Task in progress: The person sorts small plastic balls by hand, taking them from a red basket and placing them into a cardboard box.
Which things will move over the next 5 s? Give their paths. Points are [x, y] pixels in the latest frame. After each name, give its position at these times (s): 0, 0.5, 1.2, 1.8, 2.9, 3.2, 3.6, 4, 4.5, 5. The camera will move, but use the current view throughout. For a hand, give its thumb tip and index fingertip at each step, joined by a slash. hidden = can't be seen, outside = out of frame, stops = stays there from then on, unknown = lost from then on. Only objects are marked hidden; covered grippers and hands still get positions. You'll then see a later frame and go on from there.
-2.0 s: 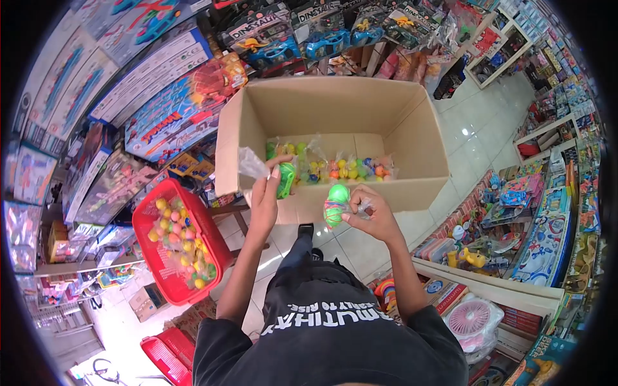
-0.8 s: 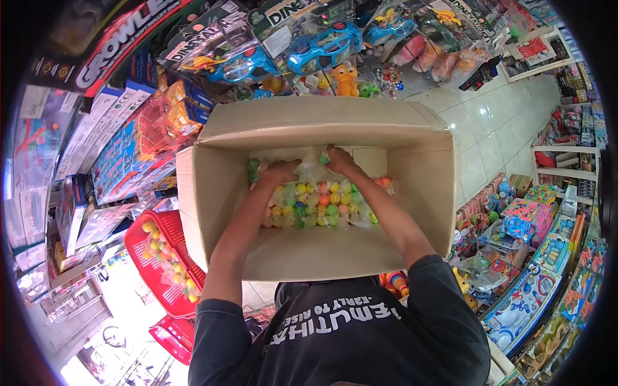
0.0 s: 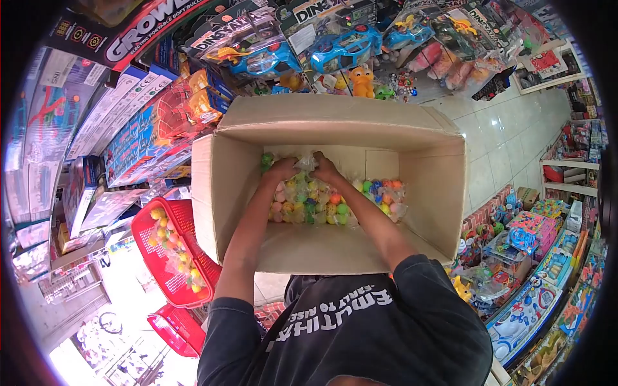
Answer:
bagged green ball toy: [307, 164] [305, 164] [319, 165] [343, 162] [323, 171] [322, 169] [321, 169] [317, 175] stops
left hand: [299, 171]/[297, 162] [305, 152]/[300, 149] [335, 146]/[327, 150] [326, 174]/[321, 153] [308, 180]/[319, 165] [307, 180]/[320, 165] [305, 182]/[320, 160] [305, 193]/[315, 169] [257, 308]/[266, 293] [294, 264]/[295, 261]
right hand: [308, 174]/[313, 156] [317, 175]/[315, 158] [325, 171]/[322, 160] [342, 164]/[349, 164] [320, 179]/[329, 172] [322, 181]/[328, 170] [332, 179]/[330, 166] [347, 186]/[343, 167] [355, 313]/[345, 297] [333, 268]/[336, 263]

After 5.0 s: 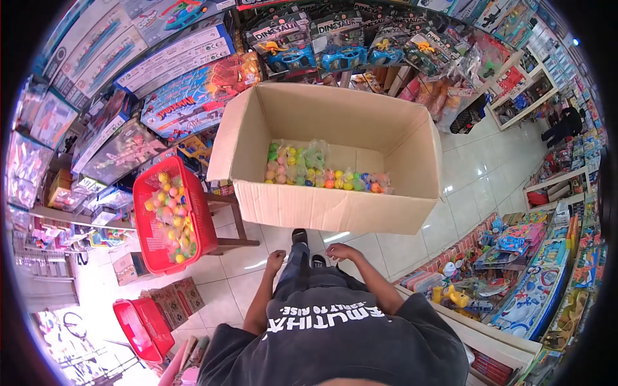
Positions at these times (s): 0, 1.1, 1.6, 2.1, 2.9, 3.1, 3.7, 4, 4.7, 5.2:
bagged orange ball toy: hidden hidden hidden [157, 214] [157, 214] [157, 214] [160, 216] [153, 210] [160, 229] [159, 238]
left hand: [285, 253]/[286, 253] [232, 287]/[233, 284] [183, 289]/[184, 282] [163, 226]/[159, 219] [175, 219]/[166, 218] [178, 221]/[168, 220] [171, 229]/[163, 218] [157, 228]/[149, 216] [152, 232]/[157, 228] [143, 230]/[148, 226]
right hand: [325, 255]/[327, 254] [264, 270]/[268, 269] [207, 251]/[211, 254] [163, 214]/[167, 213] [170, 214]/[161, 206] [174, 217]/[164, 208] [165, 221]/[157, 210] [151, 216]/[152, 206] [156, 232]/[154, 222] [161, 236]/[161, 229]

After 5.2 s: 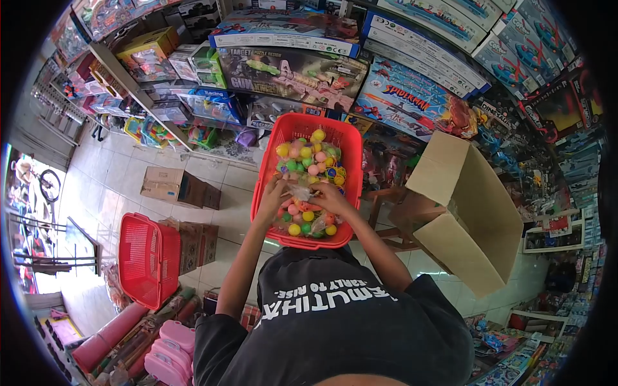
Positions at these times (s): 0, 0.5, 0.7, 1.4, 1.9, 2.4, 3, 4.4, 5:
bagged orange ball toy: [301, 200] [293, 193] [290, 197] [269, 189] [272, 189] [288, 185] [318, 194] [467, 279] [501, 215]
bagged green and blue ball toy: [293, 166] [293, 166] [292, 167] [288, 171] [304, 163] [319, 172] [338, 199] [480, 282] [502, 234]
left hand: [287, 179]/[289, 176] [301, 199]/[297, 180] [291, 197]/[289, 180] [262, 188]/[268, 180] [262, 187]/[267, 182] [281, 180]/[287, 176] [322, 198]/[319, 187] [475, 271]/[473, 266] [503, 209]/[502, 209]
right hand: [308, 201]/[308, 192] [298, 194]/[294, 182] [291, 183]/[288, 179] [295, 178]/[289, 162] [302, 175]/[308, 157] [321, 182]/[321, 169] [349, 198]/[339, 191] [488, 279]/[486, 274] [509, 230]/[508, 224]

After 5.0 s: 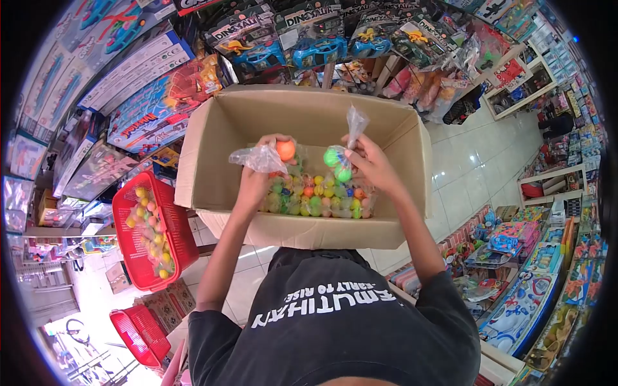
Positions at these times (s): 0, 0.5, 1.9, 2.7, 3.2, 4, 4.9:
bagged orange ball toy: [282, 153] [286, 137] [302, 145] [330, 155] [331, 158] [319, 166] [320, 166]
bagged green and blue ball toy: [338, 164] [326, 154] hidden hidden hidden hidden hidden
left hand: [270, 146]/[284, 140] [283, 133]/[292, 129] [299, 129]/[308, 139] [329, 140]/[324, 149] [306, 173]/[313, 164] [307, 180]/[316, 167] [303, 171]/[316, 158]
right hand: [350, 150]/[347, 140] [324, 155]/[323, 152] [322, 150]/[321, 147] [333, 152]/[333, 151] [333, 155]/[333, 148] [321, 175]/[319, 162] [332, 157]/[331, 147]

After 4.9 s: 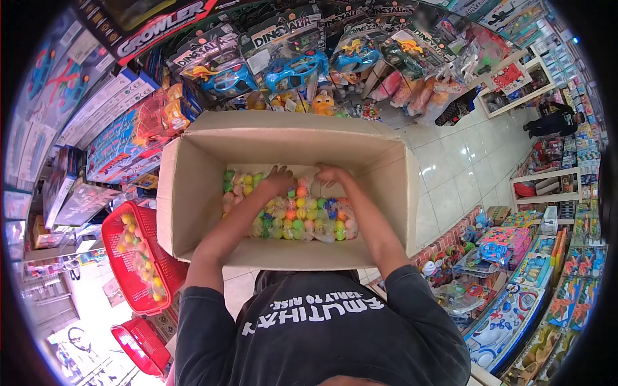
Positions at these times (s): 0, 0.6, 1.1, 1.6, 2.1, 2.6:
left hand: [284, 197]/[297, 182] [287, 249]/[287, 225] [300, 286]/[299, 279] [281, 304]/[280, 301] [250, 324]/[252, 322] [209, 324]/[209, 319]
right hand: [314, 180]/[314, 166] [336, 223]/[325, 203] [328, 309]/[321, 306] [318, 272]/[317, 270] [276, 283]/[276, 282] [218, 292]/[221, 292]

